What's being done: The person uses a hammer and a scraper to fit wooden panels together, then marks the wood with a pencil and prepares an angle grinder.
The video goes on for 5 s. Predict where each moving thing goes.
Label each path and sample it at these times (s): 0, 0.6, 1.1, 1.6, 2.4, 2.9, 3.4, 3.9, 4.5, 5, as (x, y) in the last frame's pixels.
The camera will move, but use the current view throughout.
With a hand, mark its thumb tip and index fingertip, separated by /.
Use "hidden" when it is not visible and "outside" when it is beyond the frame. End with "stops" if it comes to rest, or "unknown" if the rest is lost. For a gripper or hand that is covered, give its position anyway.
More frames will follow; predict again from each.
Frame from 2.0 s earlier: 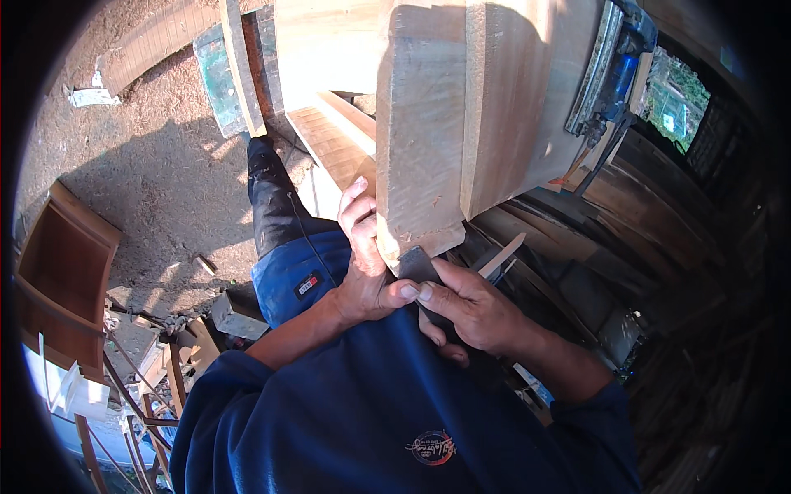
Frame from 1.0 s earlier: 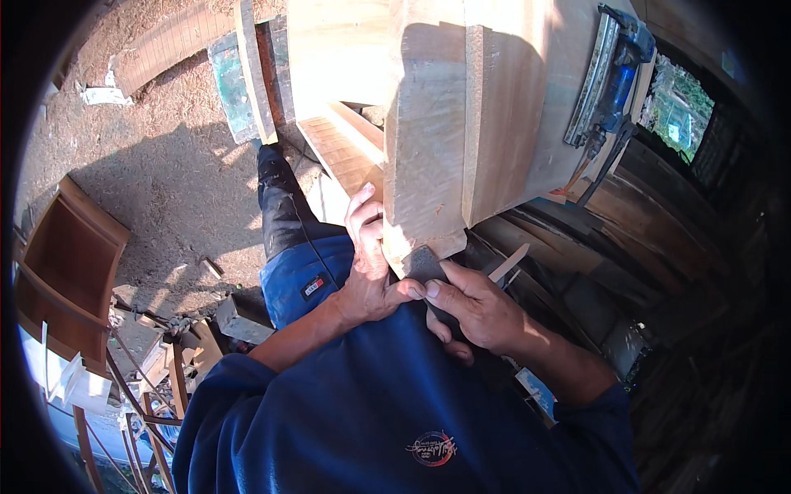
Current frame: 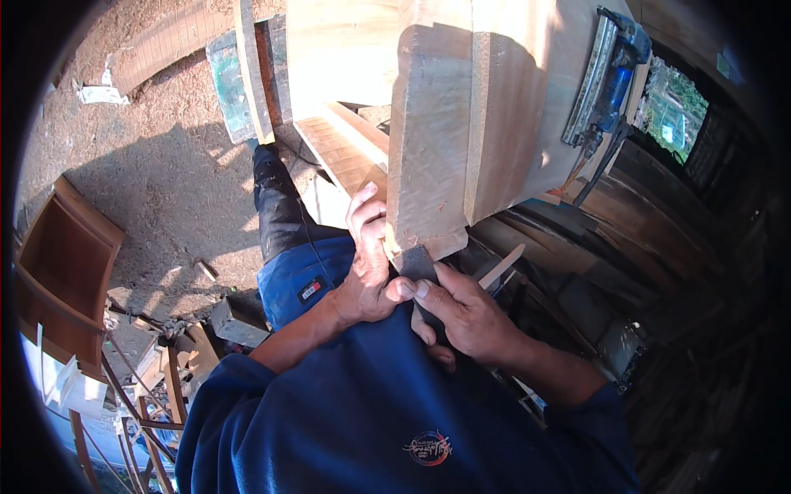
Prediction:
flat dark metal scraper blade: (430, 293) (487, 314) (620, 147) (601, 135) stops
long light wooden board: (508, 105) (508, 105) (508, 105) (508, 105) (545, 12) (539, 25) (473, 37) (496, 87) (487, 85) (489, 80)
left hand: (420, 293)/(398, 218) (409, 253)/(399, 224) (367, 224)/(344, 232) (373, 214)/(335, 180) (458, 303)/(487, 228) (291, 206)/(278, 136) (452, 54)/outside (439, 44)/outside (422, 37)/outside (410, 29)/outside
right hand: (415, 284)/(401, 287) (487, 287)/(458, 282) (615, 124)/(625, 120) (594, 94)/(616, 76) (477, 68)/(540, 19) (427, 112)/(502, 37) (376, 170)/(446, 93) (438, 238)/(483, 193) (434, 242)/(453, 222) (387, 258)/(451, 206)

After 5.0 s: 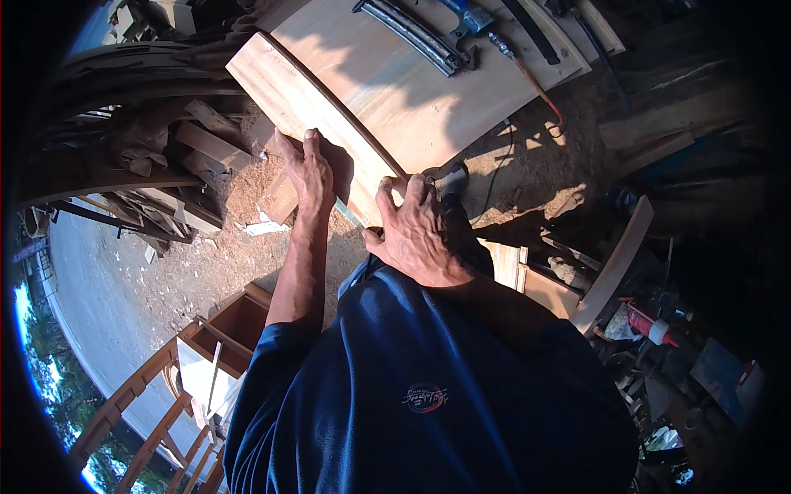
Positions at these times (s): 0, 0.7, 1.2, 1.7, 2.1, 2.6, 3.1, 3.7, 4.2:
long light wooden board: (319, 126) (329, 134) (322, 131) (321, 133) (332, 131) (330, 136) (340, 134) (336, 127) (323, 133)
left hand: (308, 132)/(296, 120) (282, 89)/(273, 77) (273, 92)/(263, 81) (277, 93)/(269, 85) (336, 159)/(332, 127) (330, 171)/(327, 145) (315, 153)/(306, 164) (307, 163)/(302, 171) (338, 156)/(322, 153)
right hand: (374, 233)/(392, 183) (387, 230)/(414, 179) (374, 232)/(405, 169) (402, 189)/(414, 162) (409, 186)/(422, 155) (383, 218)/(408, 177) (387, 230)/(396, 186) (379, 225)/(402, 169) (403, 194)/(404, 197)

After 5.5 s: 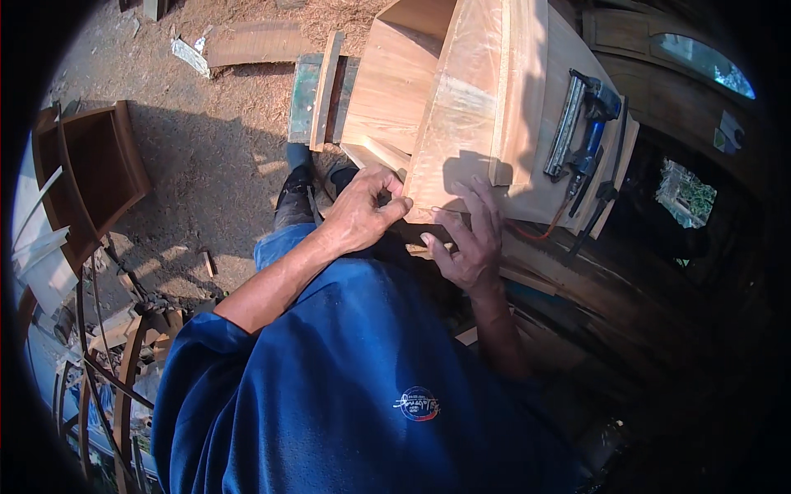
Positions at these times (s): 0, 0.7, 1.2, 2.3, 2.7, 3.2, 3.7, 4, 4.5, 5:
dark marking pencil: hidden hidden hidden hidden (644, 232) (471, 165) (449, 158) (468, 161) (479, 163) (439, 147)
left hand: (408, 206)/(396, 200) (396, 241)/(423, 212) (406, 239)/(399, 203) (387, 201)/(391, 163) (376, 200)/(378, 175) (408, 211)/(388, 195) (406, 210)/(390, 196) (403, 209)/(388, 195) (403, 210)/(386, 196) (399, 209)/(381, 194)
right hand: (435, 233)/(440, 211) (446, 226)/(459, 215) (475, 228)/(482, 218) (680, 351)/(700, 317) (618, 220)/(620, 207) (445, 186)/(434, 179) (427, 198)/(427, 186) (450, 200)/(450, 190) (466, 199)/(463, 194) (426, 190)/(427, 182)

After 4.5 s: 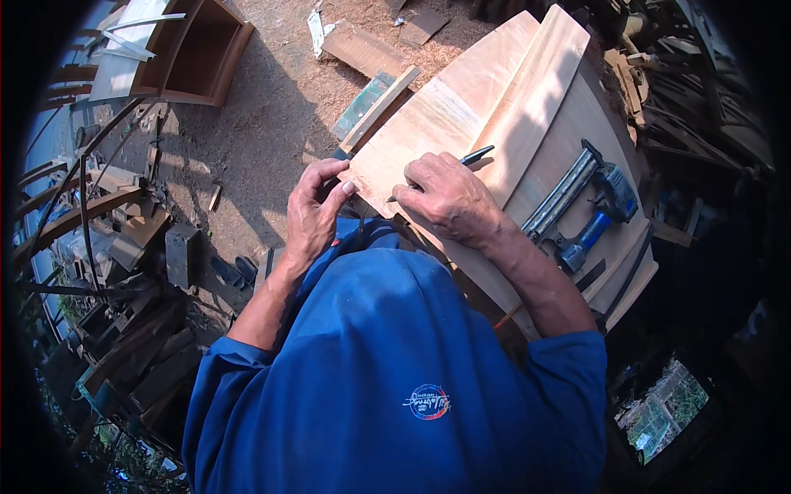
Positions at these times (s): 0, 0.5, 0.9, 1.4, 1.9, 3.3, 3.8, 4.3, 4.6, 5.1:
dark marking pencil: (441, 174) (405, 136) (419, 153) (482, 170) (474, 147) outside hidden hidden hidden hidden
yellow angle grinder: hidden hidden hidden hidden hidden (261, 439) (261, 439) (261, 439) (258, 426) (235, 422)
left hand: (351, 185)/(347, 167) (349, 182)/(345, 166) (349, 185)/(345, 168) (335, 158)/(332, 168) (326, 129)/(311, 140) (363, 164)/(376, 162) (366, 141)/(378, 136) (379, 137)/(389, 131) (372, 145)/(376, 138) (310, 208)/(338, 198)
right hand: (412, 204)/(412, 197) (374, 166)/(381, 163) (384, 182)/(392, 176) (440, 192)/(443, 184) (447, 119)/(458, 118) outside unknown

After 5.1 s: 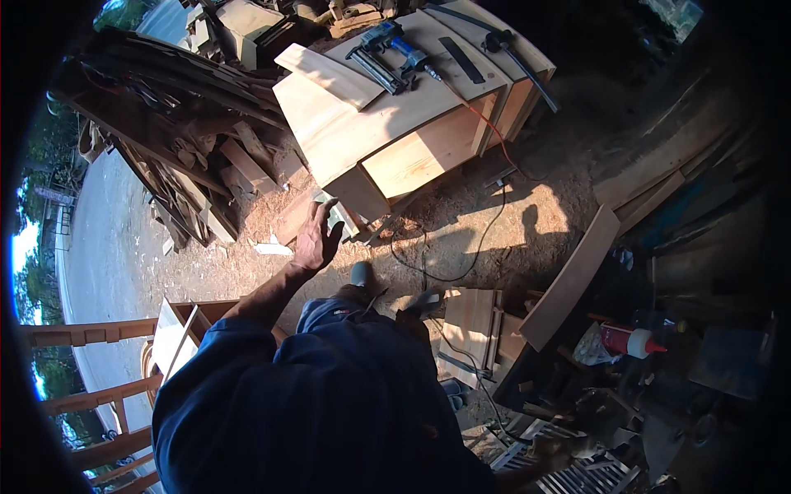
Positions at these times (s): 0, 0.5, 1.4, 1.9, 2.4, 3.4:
yellow angle grinder: (552, 450) (532, 336) (351, 34) (355, 42) (336, 55) (362, 94)
left hand: (344, 225)/(340, 200) (451, 370)/(480, 336) (380, 101)/(387, 65) (369, 87)/(380, 86) (358, 90)/(363, 92) (371, 80)/(363, 96)
right hand: (595, 411)/(603, 417) (520, 369)/(525, 309) outside/(324, 19) (330, 4)/(321, 31) (304, 29)/(302, 52) (332, 103)/(344, 119)

